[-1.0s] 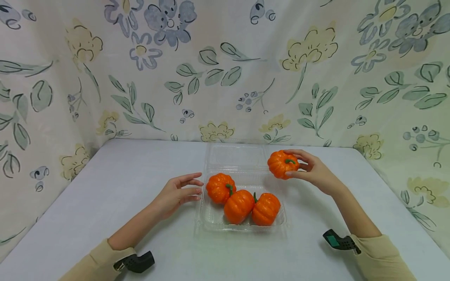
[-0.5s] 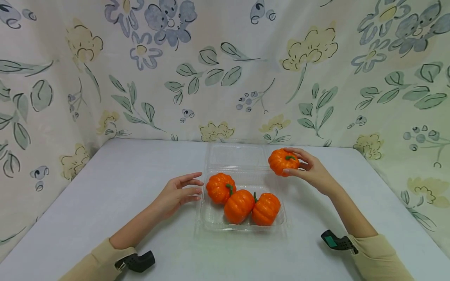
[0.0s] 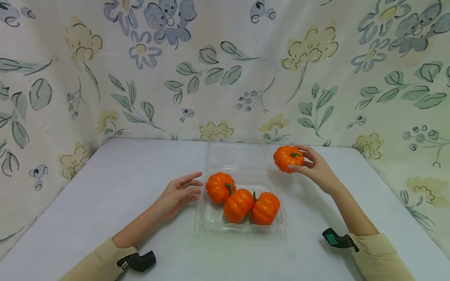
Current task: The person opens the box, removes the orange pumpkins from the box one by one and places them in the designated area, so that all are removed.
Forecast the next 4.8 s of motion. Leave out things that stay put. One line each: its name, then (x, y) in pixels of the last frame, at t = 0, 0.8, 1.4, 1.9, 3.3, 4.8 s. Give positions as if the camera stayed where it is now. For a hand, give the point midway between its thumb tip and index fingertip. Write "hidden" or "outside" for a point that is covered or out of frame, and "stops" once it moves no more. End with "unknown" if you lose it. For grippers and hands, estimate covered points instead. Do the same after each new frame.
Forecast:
right hand: (292, 156) (301, 153) (301, 154) (302, 158) (303, 159) (297, 152)

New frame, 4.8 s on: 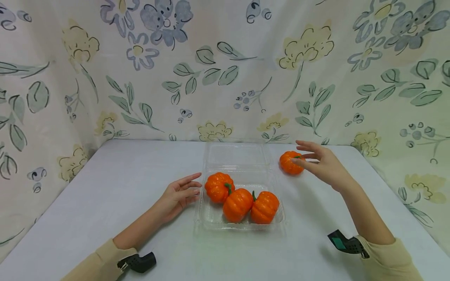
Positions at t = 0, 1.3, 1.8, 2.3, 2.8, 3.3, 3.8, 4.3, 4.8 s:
small orange pumpkin: (264, 208) (264, 208) (264, 208) (264, 208) (266, 207) (270, 202) (273, 198) (275, 195) (279, 191)
right hand: (295, 151) (262, 191) (258, 199) (257, 205) (260, 204) (267, 199) (274, 194) (275, 191) (278, 189)

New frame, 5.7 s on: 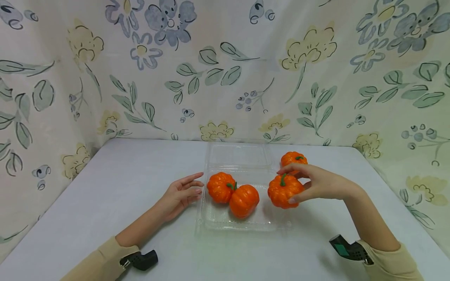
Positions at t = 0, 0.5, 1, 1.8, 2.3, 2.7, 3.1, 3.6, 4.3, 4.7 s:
small orange pumpkin: (285, 191) (286, 190) (290, 187) (300, 173) (307, 164) (313, 159) (320, 157) (326, 157) (331, 159) (331, 162)
right hand: (286, 189) (288, 189) (290, 187) (302, 171) (310, 160) (317, 155) (324, 153) (330, 153) (335, 155) (336, 157)

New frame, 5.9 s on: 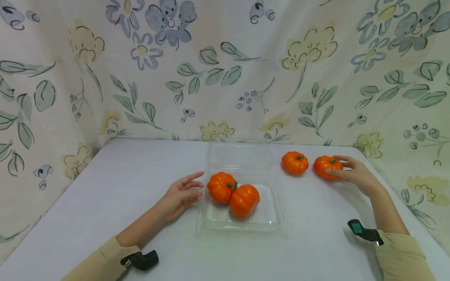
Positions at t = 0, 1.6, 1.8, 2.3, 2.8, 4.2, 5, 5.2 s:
right hand: (334, 163) (344, 157) (344, 154) (337, 147) (319, 147) (275, 164) (256, 180) (253, 183)

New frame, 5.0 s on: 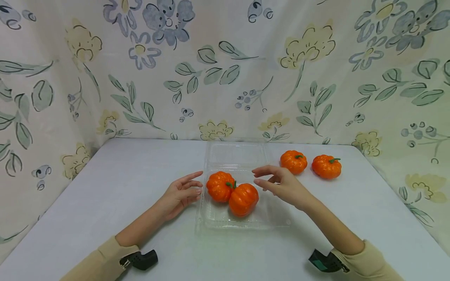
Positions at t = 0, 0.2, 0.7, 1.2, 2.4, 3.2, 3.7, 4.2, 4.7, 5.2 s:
small orange pumpkin: (243, 200) (243, 200) (243, 200) (242, 201) (251, 200) (250, 200) (251, 199) (251, 195) (253, 191) (257, 186)
right hand: (254, 179) (251, 182) (245, 188) (243, 191) (246, 198) (248, 198) (247, 199) (249, 195) (252, 190) (257, 184)

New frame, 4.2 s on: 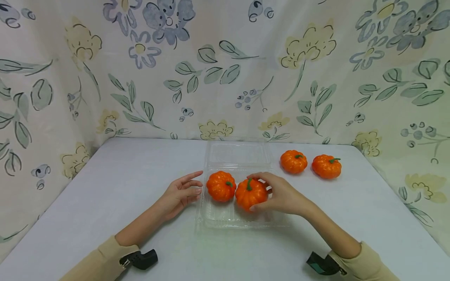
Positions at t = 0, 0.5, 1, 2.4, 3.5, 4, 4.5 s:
small orange pumpkin: (251, 195) (253, 191) (257, 186) (271, 178) (294, 182) (302, 184) (305, 183)
right hand: (249, 195) (252, 190) (257, 184) (273, 177) (297, 182) (305, 182) (307, 180)

